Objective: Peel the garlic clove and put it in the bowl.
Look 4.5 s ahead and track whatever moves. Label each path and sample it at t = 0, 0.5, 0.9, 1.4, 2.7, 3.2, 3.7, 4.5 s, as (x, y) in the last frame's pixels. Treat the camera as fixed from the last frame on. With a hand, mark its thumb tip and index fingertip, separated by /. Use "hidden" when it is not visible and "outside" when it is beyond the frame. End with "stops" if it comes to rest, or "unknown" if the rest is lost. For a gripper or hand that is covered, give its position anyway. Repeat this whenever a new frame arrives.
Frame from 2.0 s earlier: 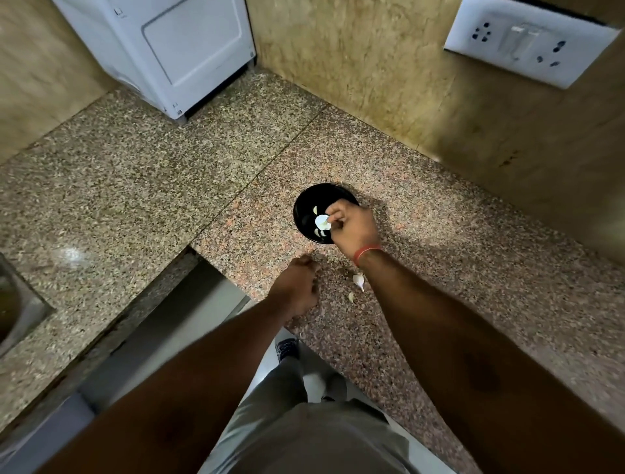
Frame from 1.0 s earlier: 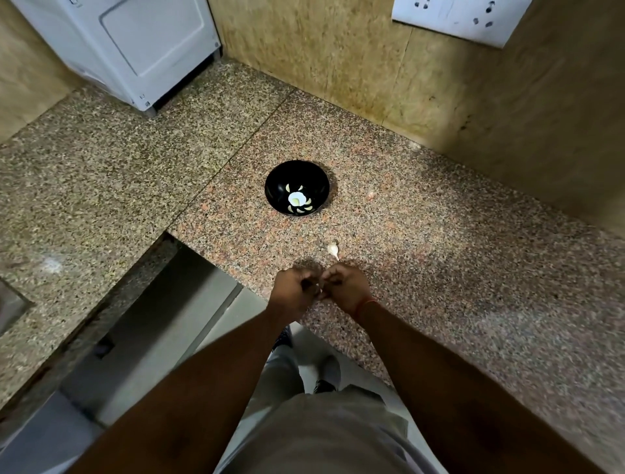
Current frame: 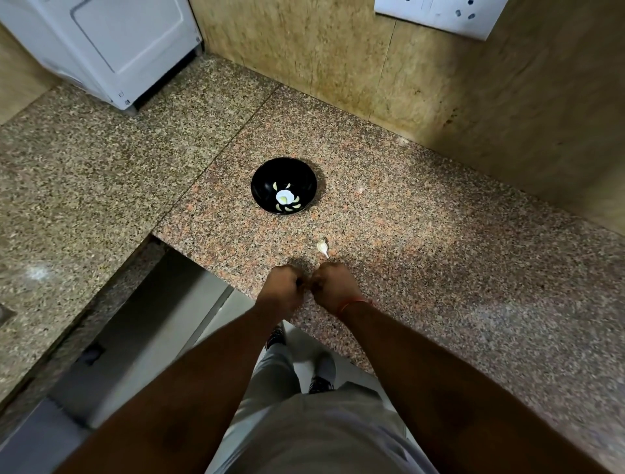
left hand: (299, 287)/(304, 288) (299, 288)/(303, 288) (295, 288)/(301, 291) (292, 288)/(302, 291) (297, 283)/(298, 287) (283, 277)/(289, 278) (300, 283)/(299, 281) (298, 275)/(299, 280)
right hand: (317, 281)/(314, 289) (316, 289)/(311, 288) (322, 283)/(312, 289) (320, 280)/(312, 286) (307, 283)/(304, 274) (308, 286)/(304, 276) (310, 283)/(310, 274) (312, 277)/(312, 269)

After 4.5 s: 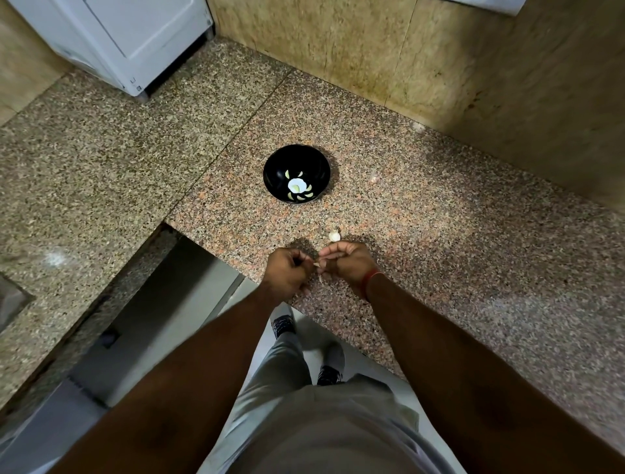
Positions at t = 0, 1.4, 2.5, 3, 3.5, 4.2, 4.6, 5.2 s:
small garlic clove: (317, 265) (323, 256) (321, 260) (318, 260) (319, 257) (341, 261) hidden hidden
left hand: (310, 265)/(311, 270) (313, 260)/(317, 259) (310, 259)/(311, 267) (306, 261)/(309, 266) (311, 258)/(314, 264) (300, 267)/(300, 269) (293, 280)/(288, 274) (289, 285)/(289, 278)
right hand: (324, 267)/(324, 259) (328, 261)/(327, 256) (329, 263)/(324, 262) (326, 263)/(322, 260) (324, 267)/(324, 257) (347, 264)/(337, 257) (333, 264)/(309, 246) (332, 293)/(322, 273)

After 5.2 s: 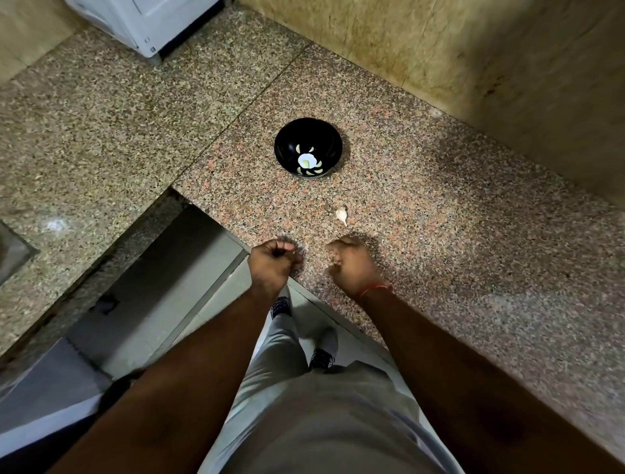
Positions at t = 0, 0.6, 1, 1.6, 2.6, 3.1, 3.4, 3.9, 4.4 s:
bits of garlic peel: hidden hidden hidden hidden (311, 264) (322, 266) (309, 275) (160, 351) (84, 430)
left hand: (293, 258)/(294, 250) (291, 260)/(290, 254) (289, 261)/(290, 255) (289, 265)/(290, 257) (290, 265)/(290, 257) (288, 268)/(288, 262) (272, 277)/(273, 272) (145, 371)/(143, 366) (89, 447)/(83, 445)
right hand: (335, 268)/(327, 248) (326, 268)/(308, 253) (336, 270)/(315, 239) (326, 275)/(318, 245) (320, 268)/(306, 259) (322, 276)/(321, 265) (303, 278)/(314, 271) (159, 353)/(161, 343) (90, 431)/(82, 426)

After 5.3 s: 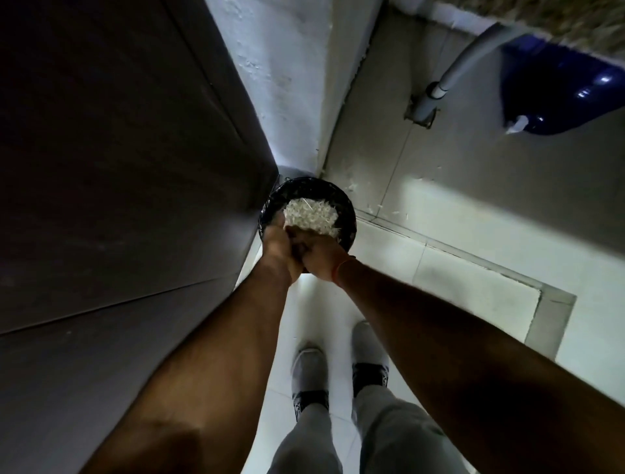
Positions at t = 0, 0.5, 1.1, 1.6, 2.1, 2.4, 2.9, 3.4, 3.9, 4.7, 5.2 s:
left hand: (285, 210)/(306, 219) (271, 212)/(293, 216) (353, 247)/(346, 237) unknown
right hand: (296, 247)/(295, 236) (303, 250)/(302, 227) (374, 260)/(373, 215) unknown

